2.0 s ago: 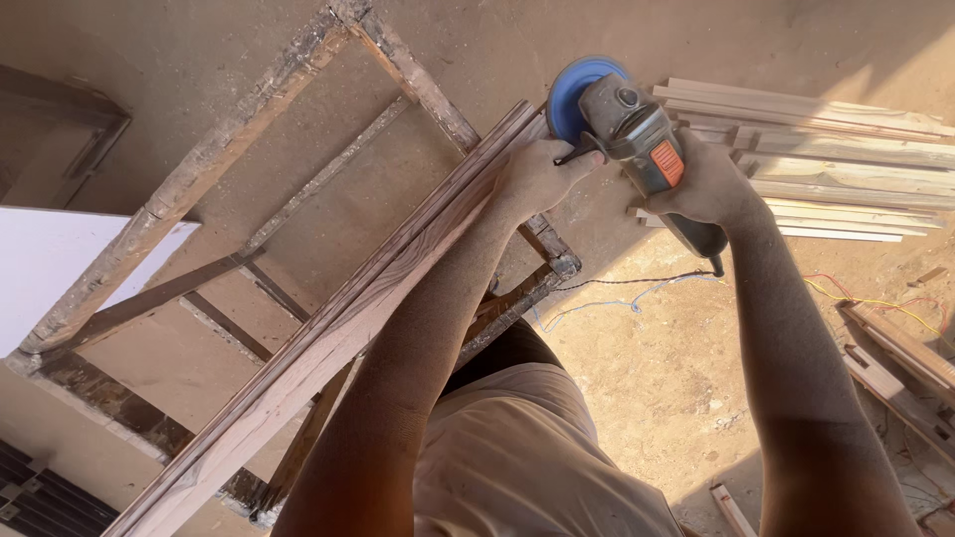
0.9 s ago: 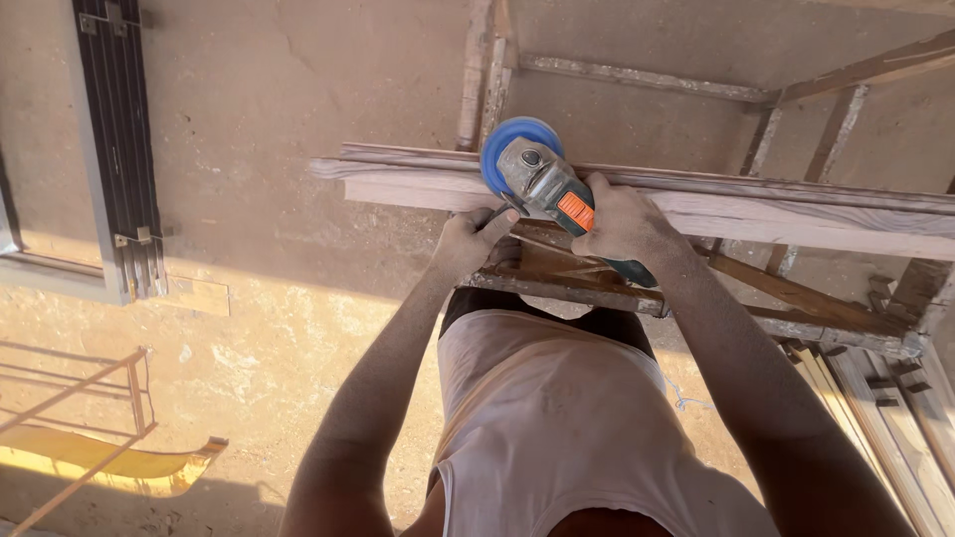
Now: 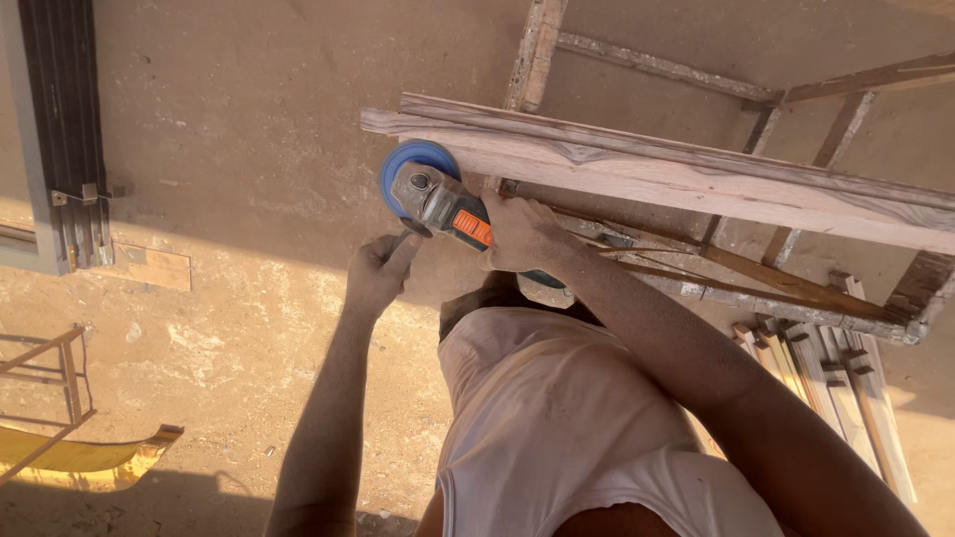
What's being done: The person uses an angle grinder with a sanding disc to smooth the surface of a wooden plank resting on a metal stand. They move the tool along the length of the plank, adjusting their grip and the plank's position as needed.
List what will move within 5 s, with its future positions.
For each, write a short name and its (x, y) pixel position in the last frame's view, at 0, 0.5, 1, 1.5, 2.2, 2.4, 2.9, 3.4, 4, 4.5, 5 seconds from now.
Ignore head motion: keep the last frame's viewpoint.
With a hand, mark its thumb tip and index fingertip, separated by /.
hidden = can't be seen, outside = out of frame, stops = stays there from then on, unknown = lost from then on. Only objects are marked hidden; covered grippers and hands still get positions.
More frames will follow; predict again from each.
angle grinder with blue sanding disc: (451, 209) (632, 246) (775, 261) (894, 256) (954, 259) (822, 246) (582, 218) (484, 206) (503, 212) (716, 242) (802, 249)
left hand: (418, 238)/(414, 255) (593, 258)/(576, 262) (740, 267)/(705, 277) (874, 253)/(835, 261) (931, 255)/(881, 257) (809, 254)/(784, 252) (540, 244)/(534, 258) (456, 239)/(454, 259) (470, 238)/(463, 258) (671, 253)/(652, 248) (767, 250)/(739, 244)
right hand: (491, 261)/(494, 204) (647, 301)/(658, 245) (774, 323)/(789, 283) (879, 314)/(892, 276) (920, 309)/outside (819, 302)/(833, 256) (634, 275)/(619, 208) (556, 265)/(542, 203) (570, 273)/(563, 217) (728, 317)/(748, 264) (797, 326)/(820, 278)

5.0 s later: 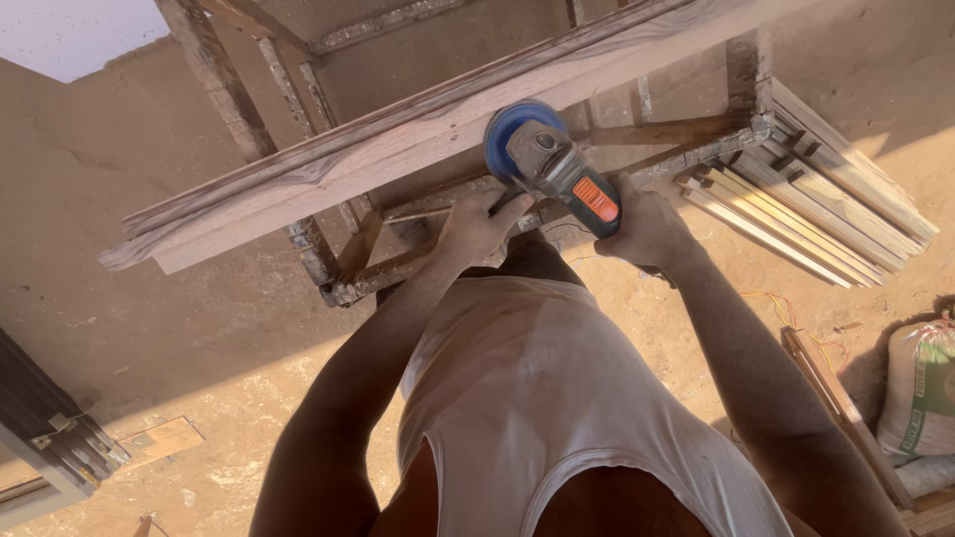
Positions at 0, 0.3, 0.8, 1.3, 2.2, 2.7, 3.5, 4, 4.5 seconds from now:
angle grinder with blue sanding disc: (569, 175) (618, 144) (656, 117) (686, 96) (810, 54) (878, 45) (861, 46) outside (595, 86)
left hand: (527, 200)/(518, 198) (582, 166)/(564, 172) (621, 137)/(600, 154) (649, 113)/(625, 132) (771, 57)/(733, 82) (841, 39)/(790, 60) (783, 147)/(789, 42) (704, 75)/outside (527, 162)/(530, 72)
right hand: (602, 247)/(607, 187) (648, 222)/(660, 166) (682, 194)/(691, 131) (711, 176)/(721, 117) (802, 138)/(828, 84) (837, 125)/(870, 79) (826, 78)/(814, 48) (745, 29)/outside (558, 118)/(546, 86)

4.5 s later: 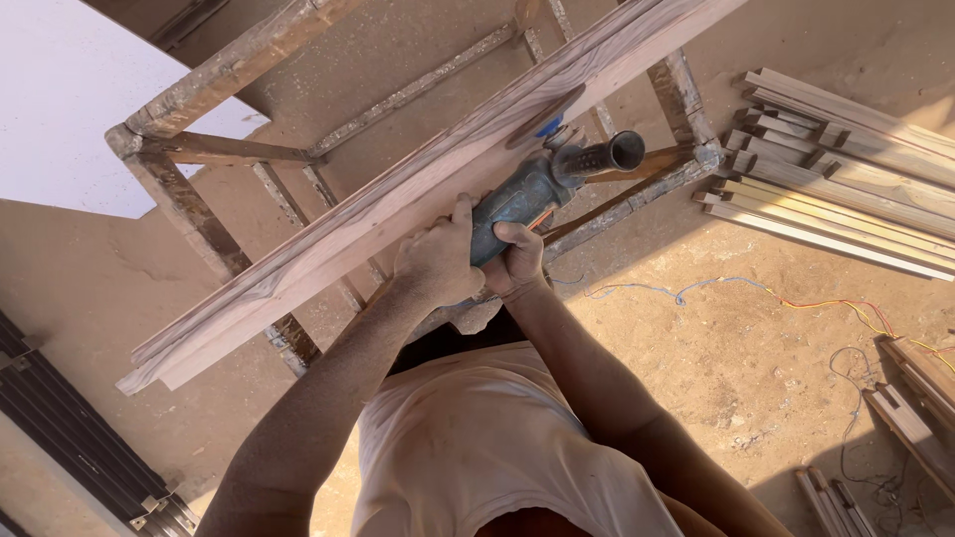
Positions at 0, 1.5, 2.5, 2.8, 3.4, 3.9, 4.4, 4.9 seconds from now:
angle grinder with blue sanding disc: (530, 194) (174, 519) (222, 396) (268, 360) (454, 244) (627, 129) (776, 51) (783, 214)
long grooved wooden plank: (433, 182) (433, 182) (433, 182) (433, 182) (433, 182) (433, 182) (433, 182) (376, 182)
left hand: (471, 278)/(462, 194) outside (200, 464)/(210, 444) (236, 420)/(250, 403) (407, 299)/(414, 297) (558, 177)/(557, 191) (592, 124)/(573, 90) (409, 208)/(382, 127)
right hand: (498, 228)/(487, 198) outside (273, 426)/(271, 380) (317, 400)/(317, 352) (494, 302)/(503, 245) (654, 202)/(673, 138) (774, 126)/(801, 67) (746, 272)/(760, 246)

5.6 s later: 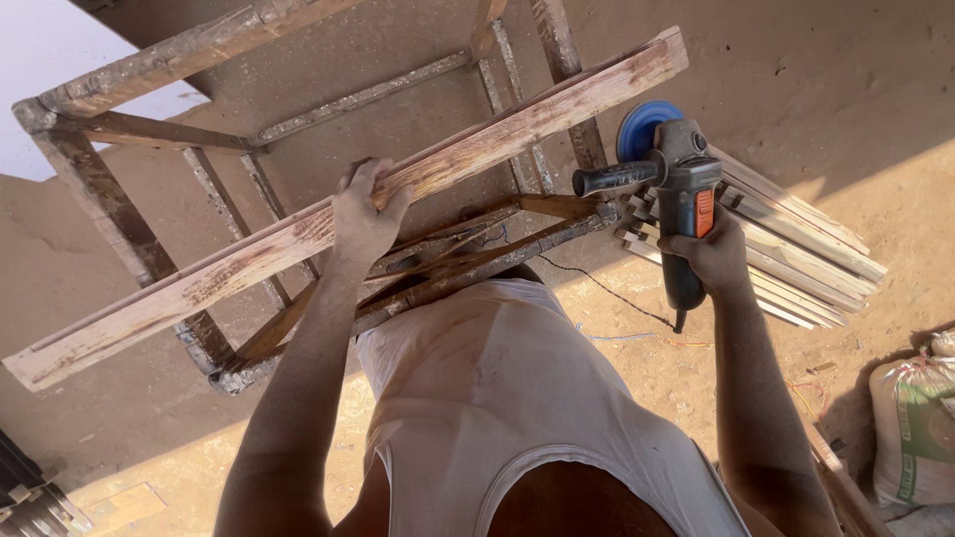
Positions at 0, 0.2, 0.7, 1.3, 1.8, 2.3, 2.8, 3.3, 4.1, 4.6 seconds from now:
angle grinder with blue sanding disc: (685, 194) (616, 146) (362, 237) (220, 335) (214, 346) (247, 332) (359, 279) (443, 239) (627, 150) (628, 137)
long grooved wooden plank: (358, 206) (426, 203) stops
left hand: (411, 192)/(386, 163) (435, 232)/(416, 206) (336, 304)/(336, 299) (202, 396)/(211, 384) (208, 408)/(220, 391) (232, 393)/(247, 377) (330, 337)/(340, 334) (405, 290)/(409, 286) (580, 188)/(572, 182) (581, 156)/(566, 151)
right hand: (665, 244)/(675, 217) (613, 209)/(616, 181) (419, 280)/(409, 223) (299, 365)/(240, 305) (279, 369)/(223, 318) (316, 358)/(266, 303) (420, 324)/(395, 261) (497, 287)/(480, 225) (652, 220)/(661, 152) (632, 212)/(651, 157)

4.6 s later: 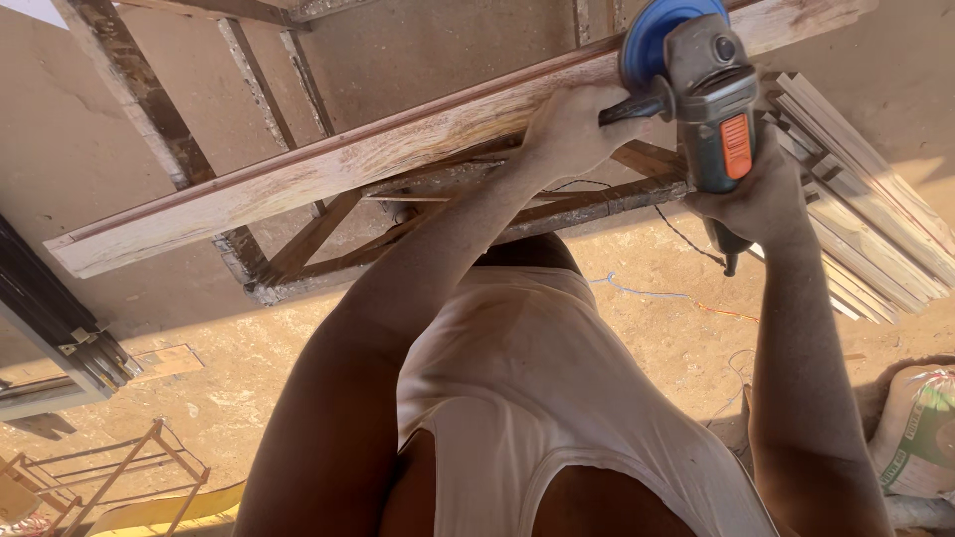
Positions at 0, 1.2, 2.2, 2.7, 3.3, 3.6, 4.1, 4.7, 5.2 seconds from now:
angle grinder with blue sanding disc: (713, 112) (261, 228) (344, 225) (478, 214) (576, 183) (635, 164) (770, 123) (769, 78) (794, 57)
left hand: (651, 127)/(635, 116) (244, 283)/(255, 267) (315, 279)/(322, 267) (431, 260)/(434, 239) (525, 223)/(522, 216) (580, 199)/(577, 188) (712, 149)/(698, 149) (734, 88)/(720, 91) (767, 54)/(750, 57)
right hand: (690, 200)/(733, 139) (337, 268)/(295, 196) (407, 271)/(396, 214) (527, 274)/(529, 212) (608, 252)/(622, 190) (657, 237)/(678, 178) (761, 210)/(801, 148) (761, 171)/(785, 120) (750, 160)/(792, 119)

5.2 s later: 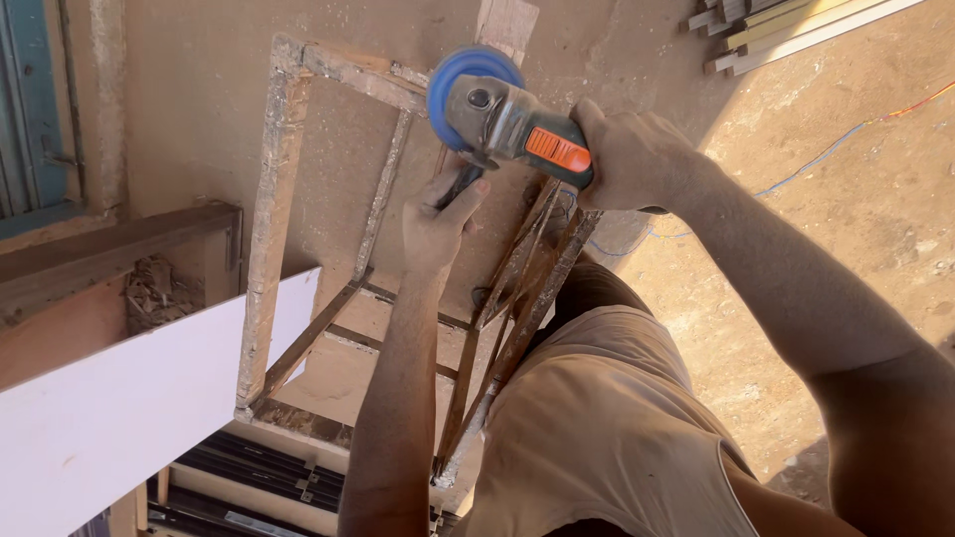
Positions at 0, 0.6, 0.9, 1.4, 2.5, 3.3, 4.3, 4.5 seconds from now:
angle grinder with blue sanding disc: (518, 128) (496, 152) (473, 230) (416, 376) (411, 454) (473, 333) (602, 103) (523, 180)
left hand: (483, 182)/(483, 181) (466, 207)/(463, 204) (452, 284)/(450, 279) (416, 424)/(423, 412) (421, 496)/(416, 477) (465, 393)/(466, 372) (550, 178)/(548, 175) (495, 258)/(494, 240)
right hand: (590, 200)/(586, 134) (568, 220)/(558, 154) (544, 281)/(529, 223) (487, 396)/(452, 351) (467, 476)/(433, 436) (552, 365)/(521, 312) (669, 186)/(653, 83) (622, 228)/(596, 157)

